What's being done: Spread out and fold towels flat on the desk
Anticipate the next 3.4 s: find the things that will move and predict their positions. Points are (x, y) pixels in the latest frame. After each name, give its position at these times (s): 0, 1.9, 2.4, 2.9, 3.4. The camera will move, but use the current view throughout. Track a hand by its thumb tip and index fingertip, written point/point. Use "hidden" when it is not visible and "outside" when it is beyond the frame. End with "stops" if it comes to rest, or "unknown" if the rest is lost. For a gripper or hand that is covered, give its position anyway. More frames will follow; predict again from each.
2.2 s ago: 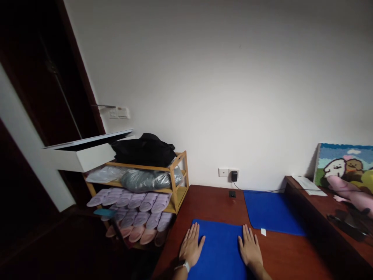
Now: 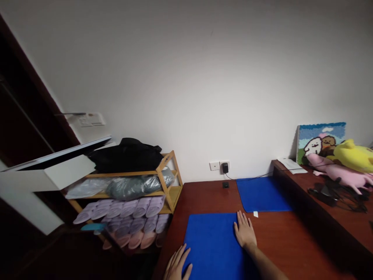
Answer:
small square blue towel: (213, 247) (209, 262) outside outside outside
right hand: (235, 222)/(238, 212) (245, 277)/(240, 267) unknown

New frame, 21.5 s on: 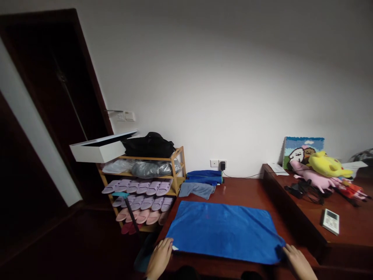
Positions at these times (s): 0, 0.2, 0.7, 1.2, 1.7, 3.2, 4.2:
long blue towel: (224, 231) (225, 231) (224, 225) (222, 220) stops
left hand: (172, 246)/(178, 242) (170, 242)/(175, 241) (183, 217)/(186, 213) (187, 211)/(189, 205) (189, 209)/(189, 203) (188, 207)/(188, 200) (189, 207)/(188, 200)
right hand: (290, 261)/(280, 253) (286, 254)/(279, 251) (264, 221)/(264, 218) unknown

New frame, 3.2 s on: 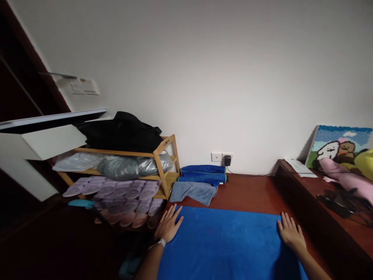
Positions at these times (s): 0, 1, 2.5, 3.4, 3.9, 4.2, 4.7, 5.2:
left hand: (182, 217)/(181, 206) (182, 217)/(182, 206) (182, 217)/(182, 206) (183, 217)/(182, 206) (182, 217)/(182, 205) (182, 216)/(182, 205) (177, 211)/(179, 203) (181, 243)/(184, 227)
right hand: (279, 222)/(283, 214) (237, 221)/(241, 210) (242, 222)/(245, 211) (260, 218)/(264, 210) (225, 223)/(227, 211) (275, 225)/(279, 216) (278, 226)/(281, 217) (258, 225)/(260, 213)

